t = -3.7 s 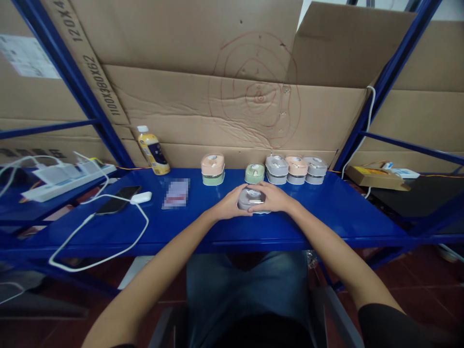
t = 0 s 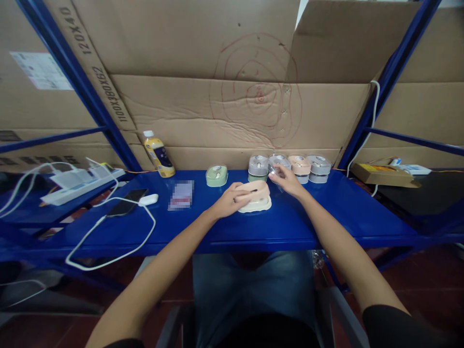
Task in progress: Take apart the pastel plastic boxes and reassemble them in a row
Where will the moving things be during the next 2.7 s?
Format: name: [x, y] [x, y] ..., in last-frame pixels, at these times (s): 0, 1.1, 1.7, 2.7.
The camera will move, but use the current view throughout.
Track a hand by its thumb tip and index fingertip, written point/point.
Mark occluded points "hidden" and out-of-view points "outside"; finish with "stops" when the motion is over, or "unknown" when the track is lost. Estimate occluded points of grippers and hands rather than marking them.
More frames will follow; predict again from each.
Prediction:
peach plastic box: [254, 194] [256, 197] [255, 198] [238, 173]
left hand: [250, 200]/[253, 193] [255, 213]/[246, 179] [254, 213]/[251, 183] [232, 180]/[231, 166]
right hand: [268, 175]/[270, 169] [252, 210]/[246, 186] [251, 212]/[244, 192] [257, 187]/[257, 183]

